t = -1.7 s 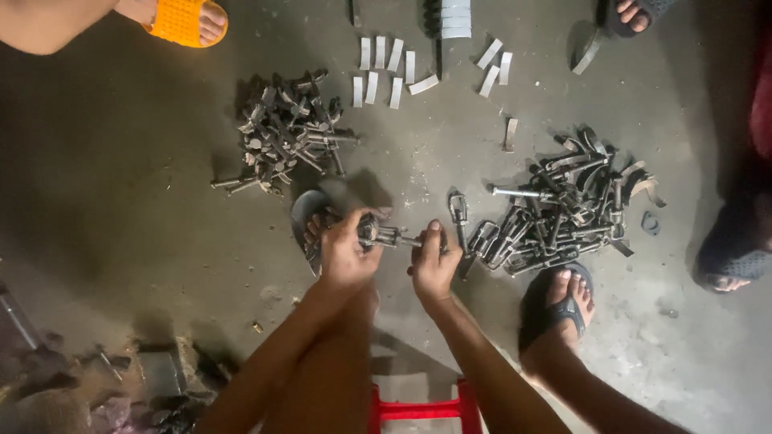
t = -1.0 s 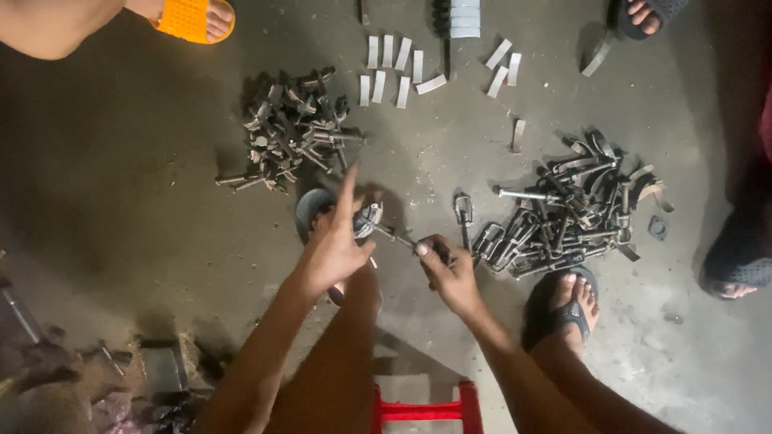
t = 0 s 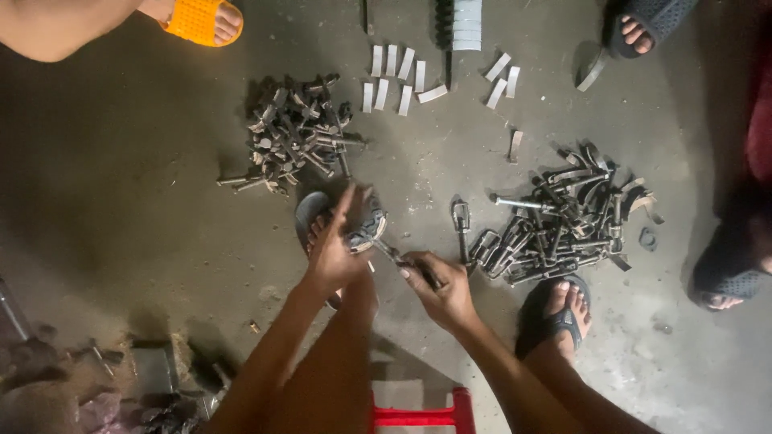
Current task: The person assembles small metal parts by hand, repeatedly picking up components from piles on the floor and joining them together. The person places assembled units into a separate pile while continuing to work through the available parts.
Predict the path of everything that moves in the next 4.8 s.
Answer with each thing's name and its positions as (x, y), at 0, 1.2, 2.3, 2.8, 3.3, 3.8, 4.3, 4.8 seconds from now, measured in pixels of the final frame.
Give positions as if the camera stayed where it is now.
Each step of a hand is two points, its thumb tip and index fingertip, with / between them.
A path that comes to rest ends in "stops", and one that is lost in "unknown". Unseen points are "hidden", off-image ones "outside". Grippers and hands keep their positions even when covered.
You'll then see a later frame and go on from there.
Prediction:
metal U-shaped clamp with screw: (385, 247) hidden (414, 250) stops
long shiny silver bolt: (521, 203) (521, 203) (534, 204) (639, 212) (607, 191) (584, 182) stops
dark metal rod with silver tip: (368, 263) (368, 259) (385, 256) (383, 257) (386, 256) (388, 257) (385, 254) hidden
dark curved metal clamp piece: hidden hidden hidden hidden hidden hidden (545, 233) (431, 189)
left hand: (374, 253)/(355, 186) (368, 251)/(357, 236) (381, 247)/(382, 240) (378, 250)/(382, 242) (380, 250)/(383, 242) (381, 247)/(384, 242) (382, 253)/(380, 242) (411, 238)/(410, 241)
right hand: (404, 268)/(403, 263) (315, 149)/(328, 161) (530, 216)/(541, 199) (637, 211)/(639, 203) (599, 200)/(604, 187) (527, 238)/(535, 245) (538, 238)/(540, 250) (417, 197)/(430, 191)

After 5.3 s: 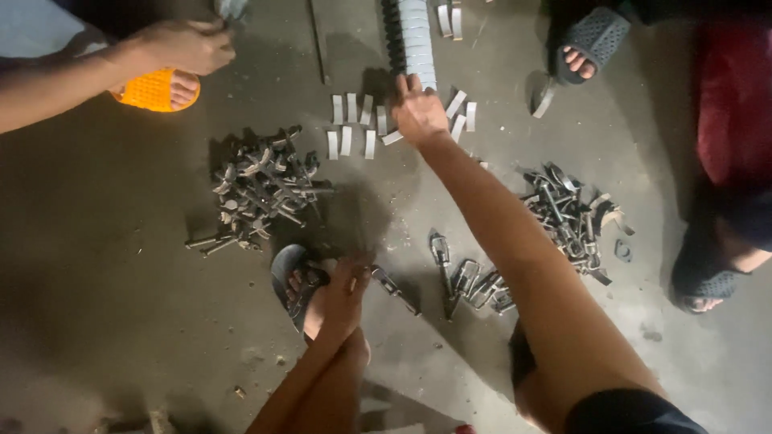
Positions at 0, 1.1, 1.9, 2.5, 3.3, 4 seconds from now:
dark curved metal clamp piece: (359, 270) (347, 243) stops
curved gray strip: (420, 82) (374, 248) (369, 247) (371, 246) hidden hidden
curved gray strip with orange underside: (393, 137) (393, 137) (393, 137) (396, 145) (375, 254) (372, 256)
left hand: (366, 272)/(364, 259) (339, 246)/(339, 248) (343, 252)/(341, 244) stops
right hand: (405, 118)/(404, 118) (393, 244)/(394, 252) (402, 194)/(409, 193) (403, 155)/(407, 150) (382, 254)/(386, 261) (377, 252)/(381, 259)

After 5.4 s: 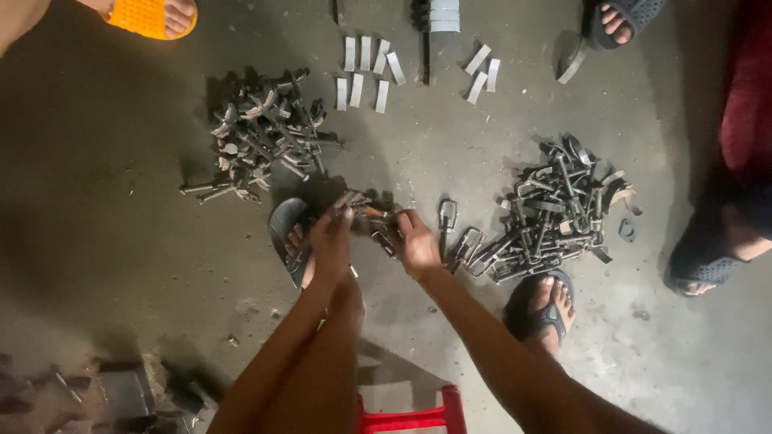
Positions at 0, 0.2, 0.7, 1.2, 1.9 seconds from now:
left hand: (352, 207)/(352, 202) (351, 211)/(351, 204) (352, 205)/(353, 207) (359, 208)/(358, 212) (376, 212)/(345, 185)
right hand: (387, 234)/(395, 224) (387, 228)/(394, 218) (374, 232)/(382, 213) (370, 224)/(378, 212) (375, 224)/(377, 214)

